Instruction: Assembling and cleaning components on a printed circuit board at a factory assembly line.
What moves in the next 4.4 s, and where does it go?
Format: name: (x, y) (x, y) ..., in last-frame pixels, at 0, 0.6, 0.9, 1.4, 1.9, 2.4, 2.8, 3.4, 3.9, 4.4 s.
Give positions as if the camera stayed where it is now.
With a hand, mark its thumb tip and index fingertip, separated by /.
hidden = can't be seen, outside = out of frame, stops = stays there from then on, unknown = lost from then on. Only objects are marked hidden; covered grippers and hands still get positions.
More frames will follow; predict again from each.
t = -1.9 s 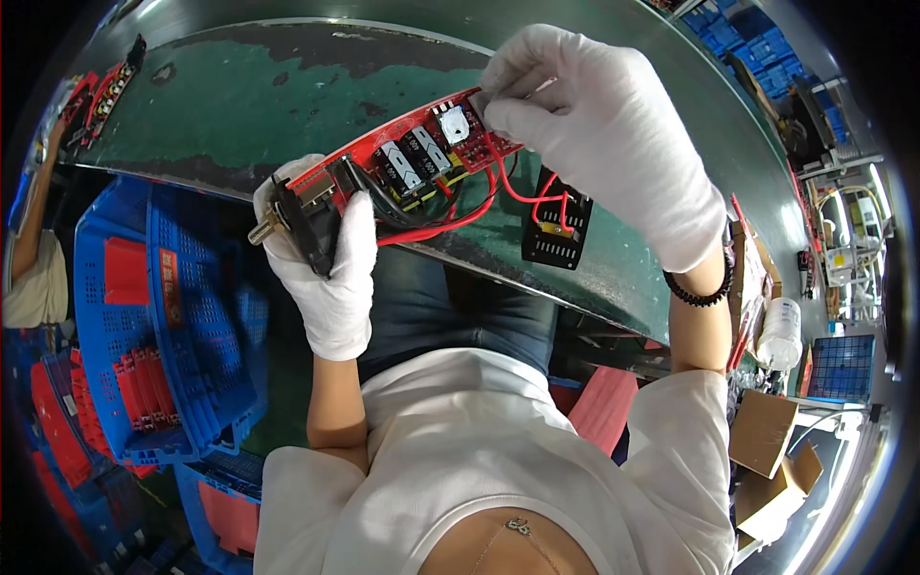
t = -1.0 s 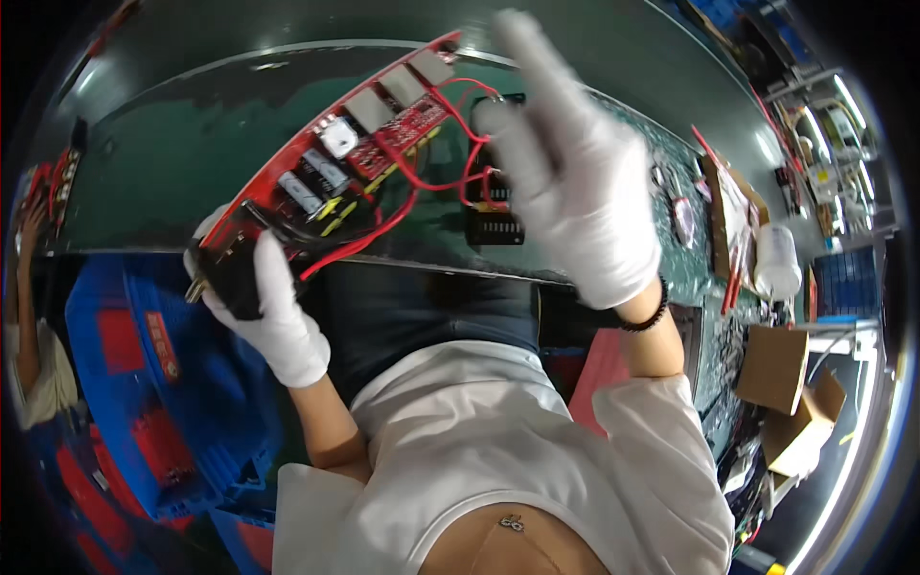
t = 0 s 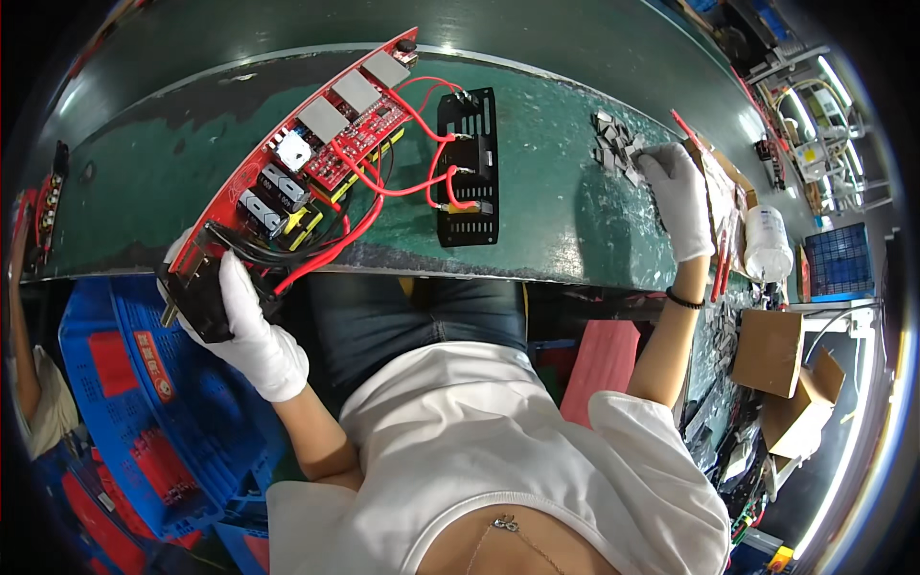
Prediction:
red circuit board assembly with wired end panel: (295, 180) (308, 181) (304, 183) (306, 184) (291, 176) (282, 160) (274, 174) (136, 197) (71, 210) (71, 210)
small grey insulating cap: (322, 118) (340, 114) (336, 113) (330, 111) (320, 108) hidden hidden hidden hidden hidden
small grey insulating cap: (640, 158) (402, 94) (285, 113) (299, 141) (292, 135) hidden hidden hidden hidden hidden
left hand: (225, 256)/(193, 235) (252, 241)/(200, 235) (256, 239)/(201, 231) (259, 241)/(203, 235) (235, 234)/(166, 224) (189, 211)/(201, 188) (171, 207)/(194, 194) (78, 248)/(97, 231) (42, 269)/(74, 270) (454, 252)/(438, 221)
right hand: (644, 158)/(642, 147) (440, 99)/(421, 79) (322, 123)/(293, 105) (390, 146)/(311, 151) (474, 60)/outside (637, 187)/(611, 156) (614, 208)/(592, 182) (630, 200)/(608, 177) (611, 200)/(590, 177) (675, 135)/(581, 41)

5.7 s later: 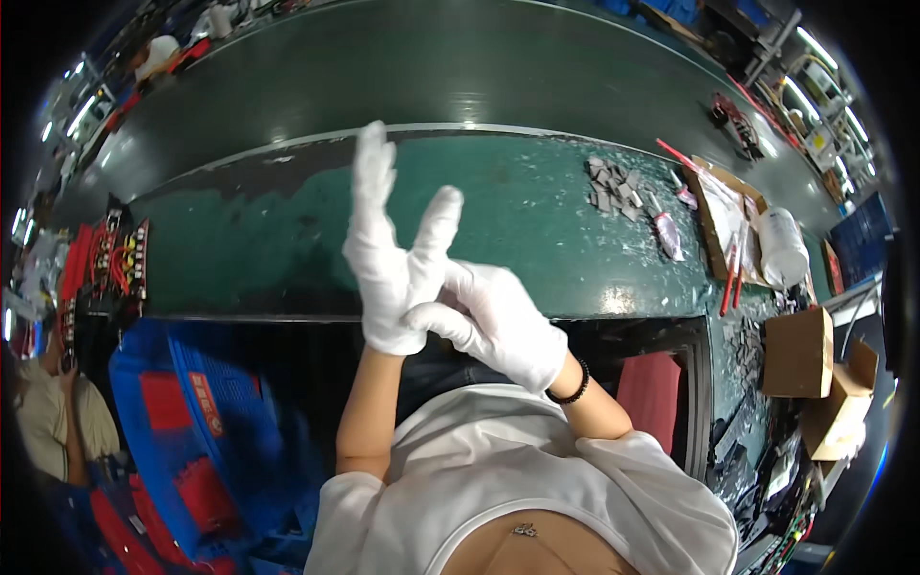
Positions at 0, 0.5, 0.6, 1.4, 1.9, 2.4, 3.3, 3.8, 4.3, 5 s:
red circuit board assembly with wired end panel: (736, 125) (736, 125) (736, 125) (736, 125) (711, 108) (704, 107) (596, 81) (526, 228) (544, 270) (544, 270)
left hand: (447, 194)/(362, 133) (241, 243)/(302, 122) (249, 244)/(308, 130) (323, 278)/(338, 229) (358, 220)/(359, 236) (343, 199)/(350, 203) (293, 231)/(310, 228) (313, 312)/(337, 298) (455, 312)/(462, 282) (509, 260)/(526, 243)
right hand: (419, 313)/(432, 294) (422, 283)/(440, 277) (430, 263)/(429, 266) (551, 112)/(550, 100) (735, 127)/(736, 126) (733, 142)/(725, 125) (572, 40)/(584, 36) (542, 320)/(539, 288) (594, 237)/(592, 230) (562, 218)/(568, 210)

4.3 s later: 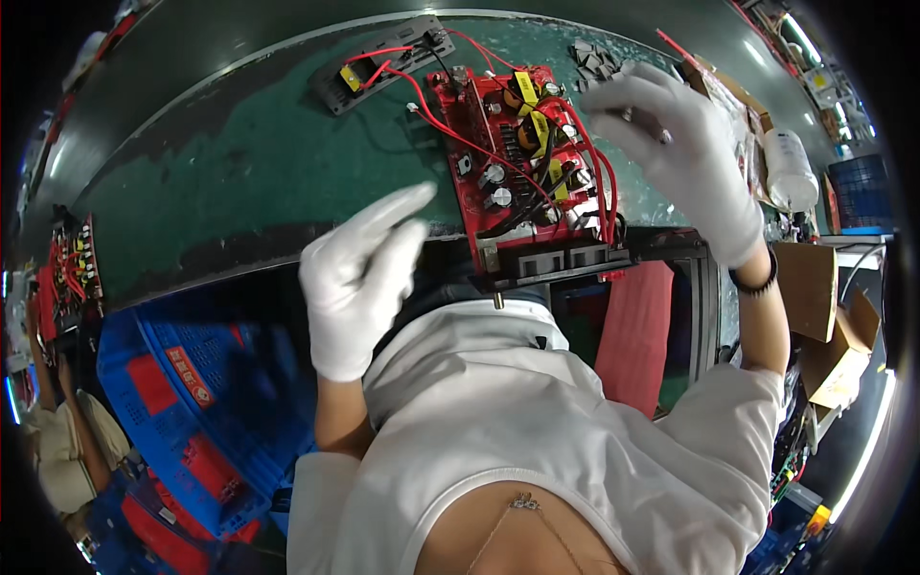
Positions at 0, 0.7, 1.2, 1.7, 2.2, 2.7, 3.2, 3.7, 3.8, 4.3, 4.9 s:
left hand: (417, 232)/(422, 193) (483, 158)/(504, 135) (425, 81)/(463, 89) (484, 86)/(489, 110) (453, 41)/(483, 71) (408, 63)/(442, 114) (391, 163)/(418, 202) (402, 166)/(425, 203) (401, 165)/(424, 203) (370, 163)/(406, 182) (277, 125)/(330, 97)
right hand: (596, 129)/(593, 119) (550, 105)/(556, 97) (514, 83)/(506, 96) (499, 124)/(491, 106) (485, 76)/(477, 60) (493, 58)/(491, 55) (519, 99)/(511, 92) (514, 97)/(515, 92) (514, 98)/(514, 91) (515, 101)/(511, 84) (383, 118)/(399, 167)

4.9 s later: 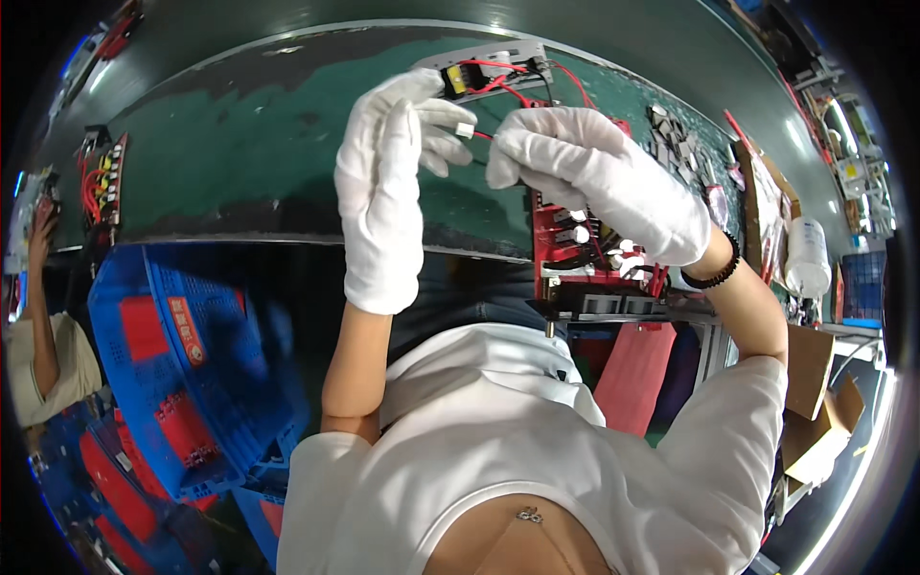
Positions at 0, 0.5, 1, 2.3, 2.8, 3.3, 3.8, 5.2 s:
pink glue tube with white nozzle: (716, 201) (716, 201) hidden hidden hidden hidden hidden (728, 159)
left hand: (406, 101)/(458, 92) (464, 126)/(475, 144) (481, 128)/(498, 148) (515, 208)/(516, 175) (521, 209)/(521, 175) (524, 211)/(521, 174) (522, 211)/(525, 178) (514, 206)/(519, 178)
right hand: (514, 133)/(509, 183) (498, 153)/(493, 162) (579, 109)/(572, 97) (597, 142)/(591, 137) (598, 135)/(594, 133) (604, 141)/(597, 135) (602, 160)/(593, 155) (734, 157)/(718, 153)

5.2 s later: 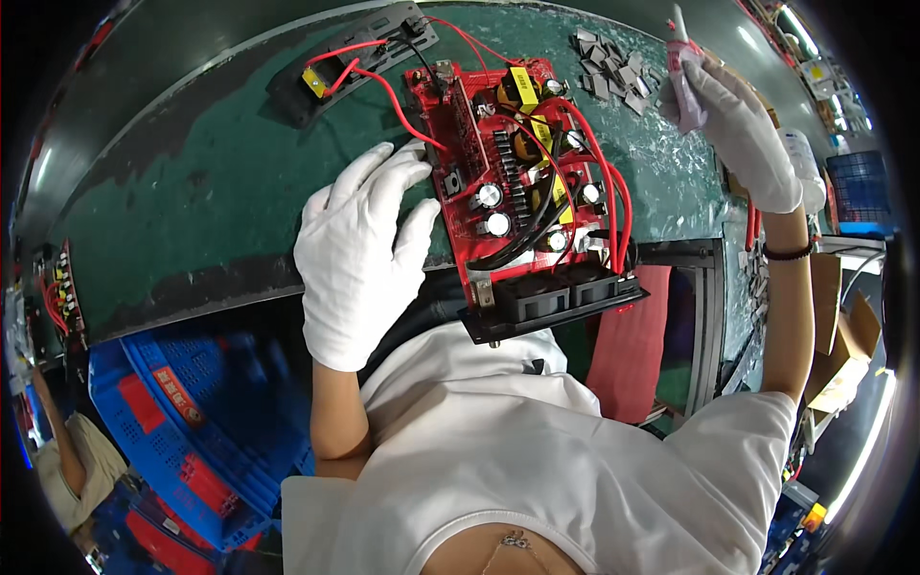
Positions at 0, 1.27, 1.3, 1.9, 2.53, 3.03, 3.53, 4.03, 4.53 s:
pink glue tube with white nozzle: (686, 79) (530, 99) (531, 99) (525, 101) (526, 105) (531, 107) (528, 105) (543, 96) (728, 123)
left hand: (424, 204)/(421, 170) (432, 209)/(425, 174) (432, 208)/(424, 174) (431, 207)/(424, 173) (428, 208)/(423, 171) (427, 208)/(424, 169) (429, 207)/(422, 172) (429, 205)/(420, 172) (467, 204)/(398, 128)
right hand: (693, 76)/(671, 75) (548, 111)/(547, 94) (547, 112)/(547, 94) (545, 113)/(553, 97) (545, 115)/(553, 100) (557, 113)/(569, 104) (576, 120)/(567, 110) (563, 105)/(575, 100) (741, 124)/(727, 111)

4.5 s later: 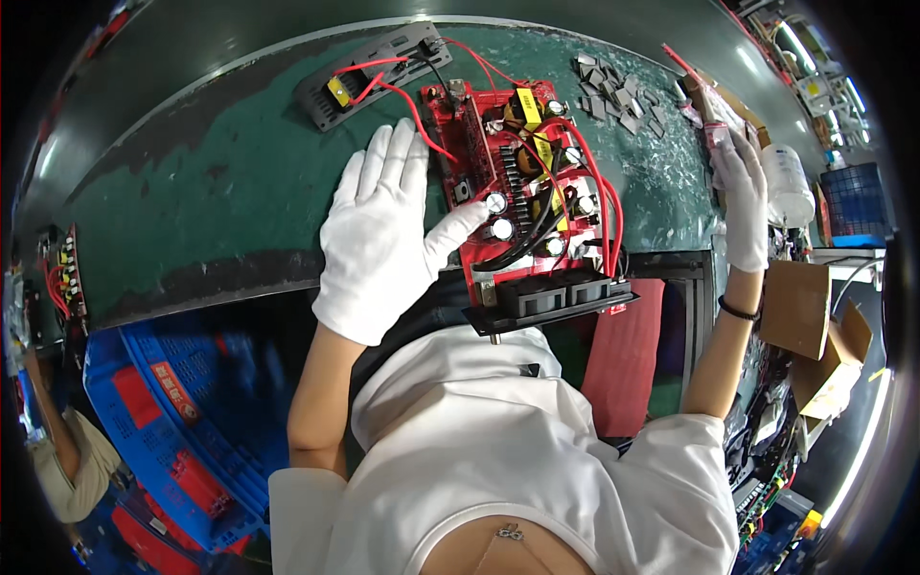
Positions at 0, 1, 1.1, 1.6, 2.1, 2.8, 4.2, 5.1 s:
red circuit board assembly with wired end panel: (525, 187) (538, 190) (536, 189) (533, 190) (529, 185) (544, 186) (543, 191) (454, 202)
pink glue tube with white nozzle: (717, 141) (698, 170) stops
long red paste applicator stick: hidden (752, 214) (752, 214) (752, 214) (752, 214) (773, 195) (802, 227) (810, 246)
left hand: (475, 211)/(414, 138) (498, 175)/(424, 89) (501, 185)/(423, 100) (506, 198)/(418, 115) (495, 192)/(426, 119) (521, 314)/(544, 277) (503, 325)/(529, 289) (402, 340)/(411, 314)
right hand: (730, 142)/(718, 130) (617, 112)/(583, 97) (636, 127)/(598, 111) (659, 164)/(613, 145) (661, 190)/(636, 169) (762, 176)/(767, 190) (793, 214)/(792, 214) (829, 313)/(817, 304)

